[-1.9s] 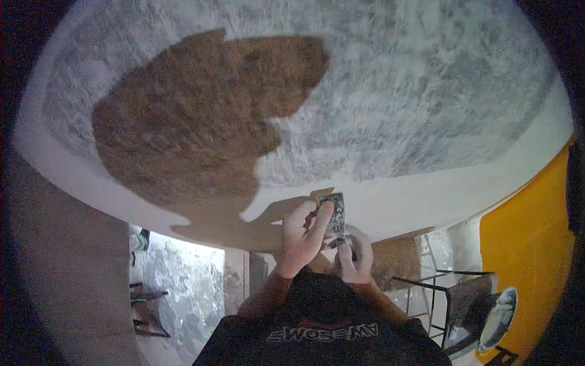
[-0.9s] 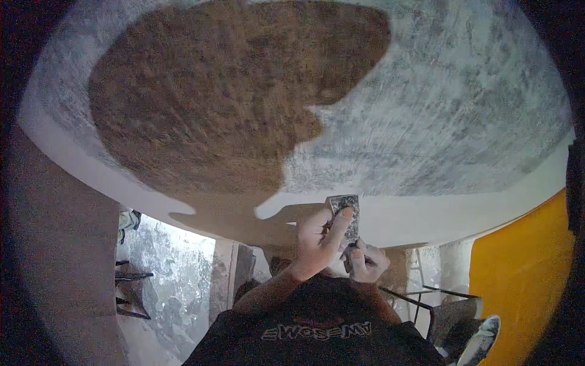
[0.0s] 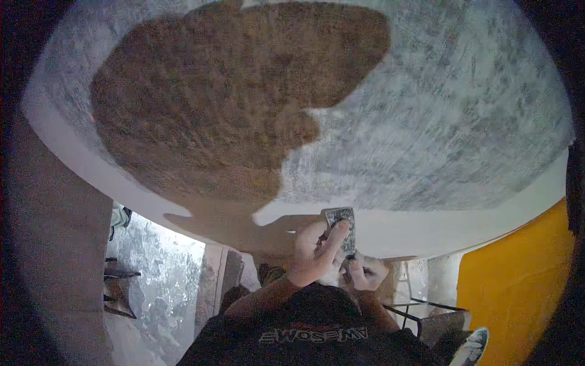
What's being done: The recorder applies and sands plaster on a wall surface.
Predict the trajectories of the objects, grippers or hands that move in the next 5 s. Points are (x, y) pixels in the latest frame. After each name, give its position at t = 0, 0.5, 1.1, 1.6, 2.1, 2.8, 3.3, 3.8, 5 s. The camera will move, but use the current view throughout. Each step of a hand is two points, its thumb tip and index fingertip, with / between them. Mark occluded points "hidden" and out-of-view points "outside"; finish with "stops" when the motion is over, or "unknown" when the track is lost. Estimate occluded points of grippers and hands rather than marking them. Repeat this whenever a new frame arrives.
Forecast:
metal putty knife: (345, 238) (348, 229) (355, 224) (351, 234) (350, 232) (346, 238) (344, 229) (334, 236) (333, 236)
left hand: (351, 222)/(341, 236) (348, 218)/(347, 226) (354, 216)/(346, 233) (355, 220)/(352, 234) (347, 221)/(349, 232) (347, 224)/(344, 239) (343, 217)/(337, 235) (333, 224)/(325, 240) (331, 222)/(316, 242)
right hand: (353, 256)/(351, 263) (356, 251)/(350, 254) (364, 249)/(356, 260) (364, 254)/(356, 264) (364, 254)/(357, 259) (356, 257)/(351, 260) (352, 257)/(346, 255) (337, 258)/(330, 260) (328, 260)/(330, 257)

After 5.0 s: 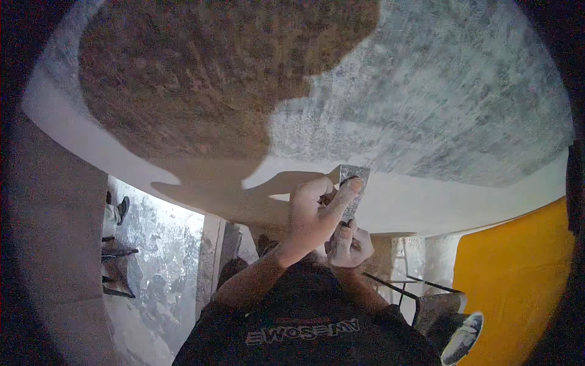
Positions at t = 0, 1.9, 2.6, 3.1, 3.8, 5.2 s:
metal putty knife: (350, 201) (351, 193) (351, 191) (344, 197) (349, 184) (337, 195)
left hand: (352, 185)/(334, 207) (344, 187)/(328, 204) (343, 183)/(330, 203) (334, 194)/(326, 197) (333, 212)/(339, 208) (286, 165)/(276, 134)
right hand: (341, 228)/(344, 225) (357, 190)/(359, 178) (357, 189)/(358, 179) (353, 186)/(356, 178) (350, 174)/(351, 175) (345, 174)/(346, 173)

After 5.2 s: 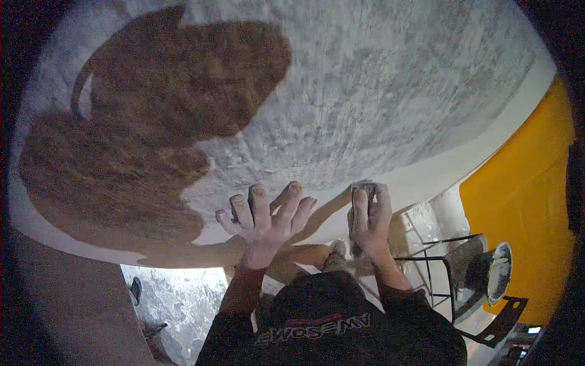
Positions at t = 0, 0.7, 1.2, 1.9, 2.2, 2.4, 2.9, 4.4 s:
metal putty knife: (360, 209) (367, 201) (364, 209) (368, 198) (367, 197) (366, 199) (368, 202) (363, 210)
left hand: (308, 201)/(296, 180) (311, 205)/(316, 196) (296, 212)/(312, 206) (296, 209)/(313, 207) (296, 205)/(316, 201) (298, 206)/(312, 205) (297, 206)/(315, 205) (299, 212)/(302, 208)

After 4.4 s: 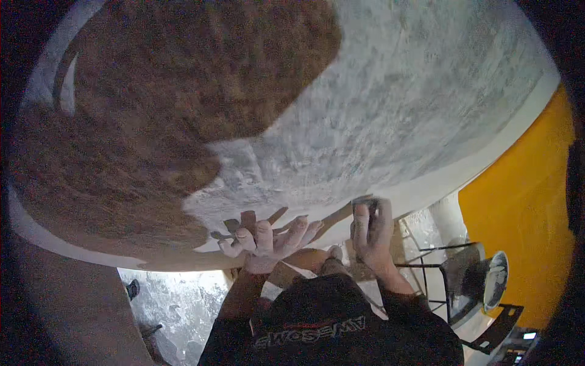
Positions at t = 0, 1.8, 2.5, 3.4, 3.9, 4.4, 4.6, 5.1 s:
metal putty knife: (361, 222) (352, 224) (342, 226) (334, 237) (307, 234) (346, 227) (369, 218) (368, 216)
left hand: (297, 222)/(300, 220) (244, 225)/(274, 229) (240, 254)/(248, 236) (303, 281)/(286, 263) (307, 294)/(277, 278) (316, 261)/(277, 224) (320, 252)/(280, 219) (317, 262)/(292, 237)
right hand: (361, 209)/(359, 204) (349, 208)/(354, 201) (326, 217)/(328, 210) (325, 227)/(329, 215) (300, 226)/(304, 216) (344, 211)/(348, 204) (374, 202)/(371, 198) (364, 205)/(367, 199)

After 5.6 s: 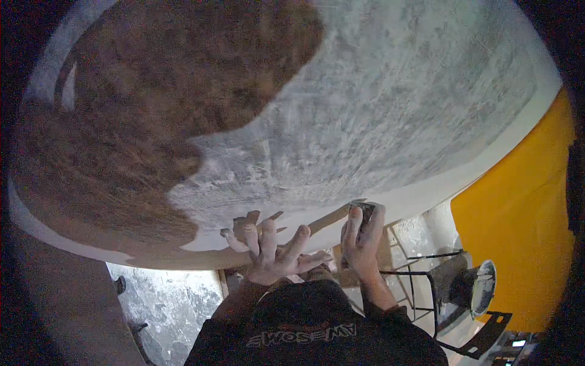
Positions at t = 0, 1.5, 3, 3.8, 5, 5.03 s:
metal putty knife: (358, 224) (325, 231) (363, 206) (256, 278) (353, 238) (353, 238)
left hand: (325, 257)/(305, 224) (317, 285)/(289, 264) (362, 256)/(344, 245) (376, 301)/(384, 286) (349, 228)/(342, 247) (350, 227)/(342, 247)
right hand: (356, 209)/(357, 205) (314, 217)/(321, 208) (363, 236)/(356, 230) (313, 282)/(312, 272) (369, 258)/(363, 247) (369, 257)/(363, 248)

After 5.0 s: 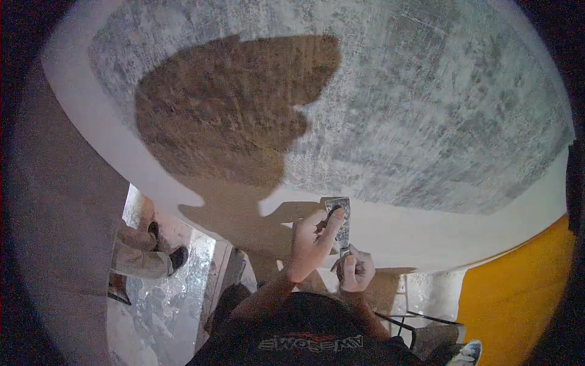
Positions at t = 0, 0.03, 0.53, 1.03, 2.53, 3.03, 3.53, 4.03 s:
metal putty knife: (341, 231) (341, 231) (344, 229) (340, 231) (360, 217) (363, 222) (355, 228) (354, 229)
left hand: (338, 214)/(327, 233) (339, 214)/(327, 232) (342, 215)/(331, 232) (344, 225)/(334, 233) (353, 206)/(351, 214) (361, 201)/(352, 222) (352, 201)/(350, 215) (356, 204)/(356, 218)
right hand: (351, 258)/(351, 248) (351, 257)/(351, 249) (349, 257)/(347, 253) (346, 261)/(350, 254) (368, 247)/(371, 242) (372, 249)/(376, 244) (366, 248)/(366, 252) (362, 256)/(360, 263)

